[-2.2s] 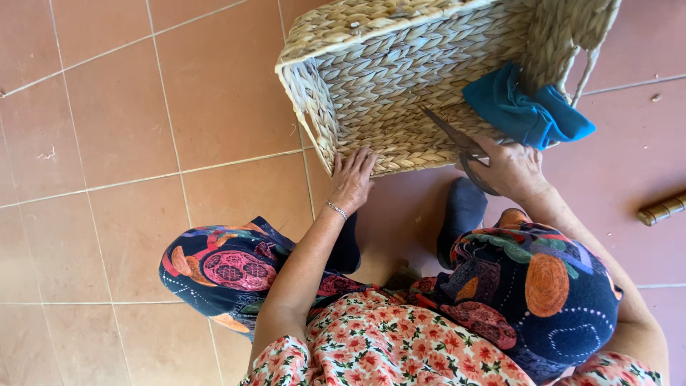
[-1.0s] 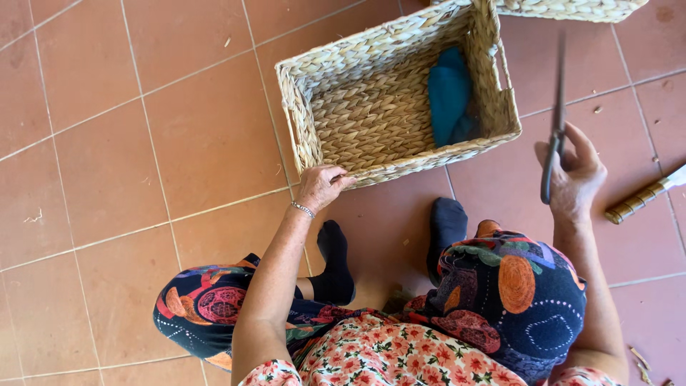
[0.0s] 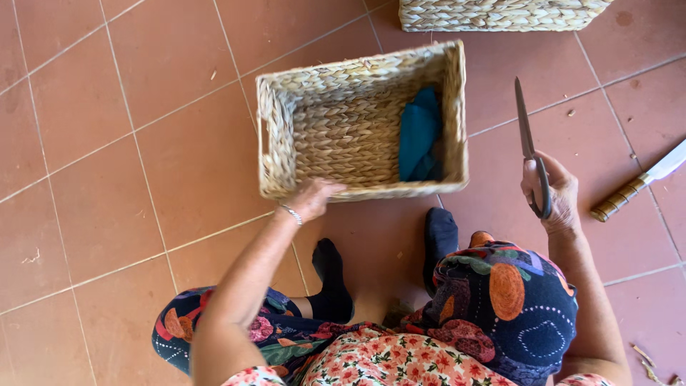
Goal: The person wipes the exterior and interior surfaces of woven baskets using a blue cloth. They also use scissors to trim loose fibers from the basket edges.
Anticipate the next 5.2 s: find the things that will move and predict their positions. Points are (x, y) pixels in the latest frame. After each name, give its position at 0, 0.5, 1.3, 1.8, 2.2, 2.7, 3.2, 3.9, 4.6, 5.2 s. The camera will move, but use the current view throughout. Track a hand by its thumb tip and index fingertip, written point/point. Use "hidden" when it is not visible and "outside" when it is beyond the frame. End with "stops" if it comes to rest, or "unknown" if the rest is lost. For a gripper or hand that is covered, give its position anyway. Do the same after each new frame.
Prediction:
small woven basket with handle slots: (362, 123) (303, 150) (303, 150) (303, 150) (303, 150) (303, 150) (303, 150) (317, 137) (276, 126) (270, 86)
blue cloth: (420, 135) (420, 135) (420, 135) (420, 135) (420, 135) (338, 198) (287, 148) (476, 130) (202, 159) hidden
black-handled scissors: (531, 155) (424, 167) (379, 160) (376, 148) (380, 155) (479, 173) (425, 191) stops
left hand: (326, 196)/(345, 189) (328, 155)/(327, 147) (361, 124)/(362, 127) (357, 127)/(357, 128) (343, 132)/(340, 131) (358, 211)/(348, 195) (351, 141)/(337, 119) (356, 227)/(347, 220) (221, 135)/(211, 139) (186, 100)/(186, 128)
right hand: (528, 163)/(526, 156) (454, 172)/(438, 165) (409, 145)/(422, 168) (387, 141)/(416, 161) (401, 159)/(408, 150) (487, 192)/(504, 173) (425, 166)/(424, 127) (488, 123)/(502, 96) (336, 118)/(320, 70) (272, 177)/(225, 177)

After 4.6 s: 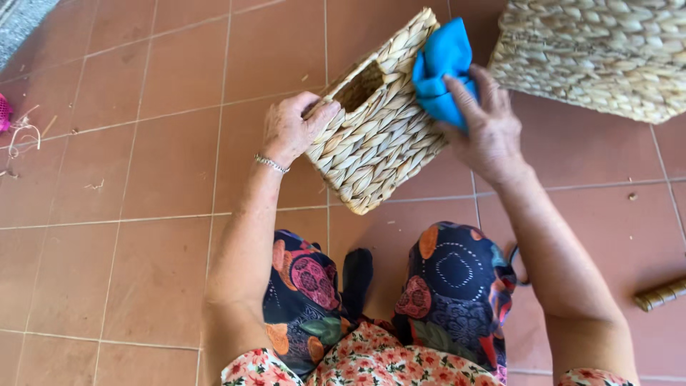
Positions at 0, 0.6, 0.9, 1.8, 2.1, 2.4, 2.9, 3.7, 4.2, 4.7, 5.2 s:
small woven basket with handle slots: (381, 118) (392, 83) (366, 100) (382, 77) (374, 78) (356, 88) (368, 94) (368, 101) (406, 82) (374, 95) (396, 84)
blue cloth: (445, 73) (310, 139) (442, 45) (330, 99) (306, 119) (400, 32) (326, 84) (387, 36) (322, 152) (436, 37) (361, 113)
left hand: (334, 109)/(319, 111) (319, 71)/(302, 96) (322, 69)/(305, 92) (313, 53)/(306, 80) (312, 56)/(306, 79) (314, 54)/(307, 82) (317, 61)/(310, 89) (310, 66)/(313, 83) (314, 64)/(311, 88) (310, 60)/(312, 81) (316, 59)/(308, 87)
right hand: (442, 125)/(453, 79) (367, 157)/(335, 140) (450, 83)/(456, 56) (388, 131)/(362, 104) (378, 133)/(341, 121) (431, 65)/(430, 27) (389, 113)/(367, 82) (413, 85)/(404, 44) (361, 168)/(323, 148) (431, 87)/(444, 41) (402, 141)/(369, 116)

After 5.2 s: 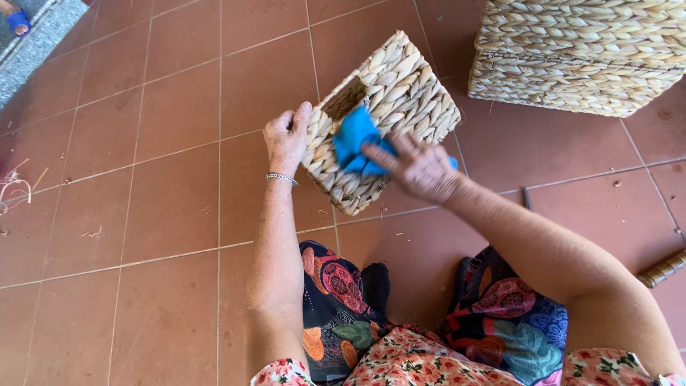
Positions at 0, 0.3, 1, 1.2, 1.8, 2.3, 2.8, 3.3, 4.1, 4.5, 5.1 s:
small woven basket with handle slots: (381, 118) (364, 135) (362, 120) (356, 121) (371, 110) (367, 140) (377, 129) (372, 131) (376, 131) (367, 139) (363, 131)
blue cloth: (361, 142) (420, 90) (384, 119) (416, 86) (322, 177) (432, 86) (353, 118) (369, 103) (354, 120) (374, 103) (396, 71)
left hand: (307, 103)/(302, 128) (312, 112)/(300, 134) (290, 99)/(294, 124) (296, 100)/(291, 124) (301, 99)/(301, 120) (314, 110)/(314, 123) (304, 107)/(300, 127) (302, 101)/(305, 119) (302, 111)/(299, 127) (301, 111)/(298, 132) (297, 117)/(300, 123)
right hand: (394, 166)/(362, 146) (422, 126)/(422, 90) (409, 148)/(381, 123) (426, 119)/(419, 83) (342, 190)/(310, 178) (424, 103)/(431, 65) (380, 141)/(346, 122) (379, 142)/(370, 106) (371, 156)/(356, 122) (389, 139)/(376, 105) (403, 105)/(405, 69)

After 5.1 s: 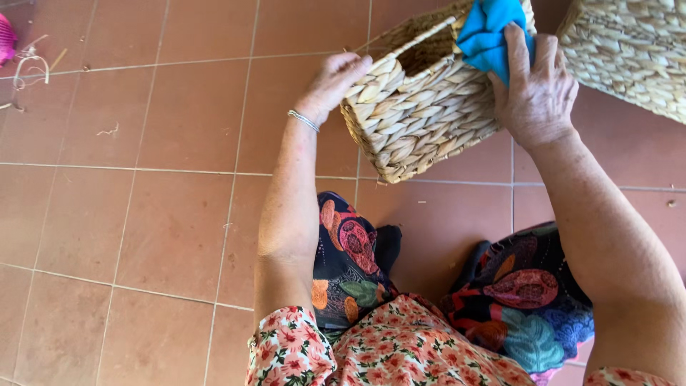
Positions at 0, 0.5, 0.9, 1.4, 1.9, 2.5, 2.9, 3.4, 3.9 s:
small woven basket with handle slots: (434, 96) (434, 106) (445, 101) (434, 104) (433, 103) (452, 99) (440, 119) (425, 71) (444, 88)
blue cloth: (491, 38) (486, 58) (371, 177) (448, 115) (441, 114) (402, 148) (510, 91) (490, 218) (478, 221)
black-handled scissors: (581, 197) (581, 197) (581, 197) (581, 197) (581, 197) (581, 197) (581, 197) (581, 197) (631, 242)
left hand: (369, 63)/(369, 72) (372, 80)/(368, 95) (377, 84)/(363, 106) (375, 95)/(378, 105) (376, 97)/(377, 109) (376, 95)/(377, 90) (382, 105)/(379, 110) (365, 79)/(365, 81) (395, 76)/(388, 89)
right hand: (493, 77)/(513, 33) (482, 97)/(503, 51) (399, 184)/(367, 173) (462, 145)/(453, 109) (456, 147)/(449, 106) (432, 168)/(405, 142) (528, 123)/(537, 88) (483, 240)/(509, 220) (533, 270)/(556, 276)

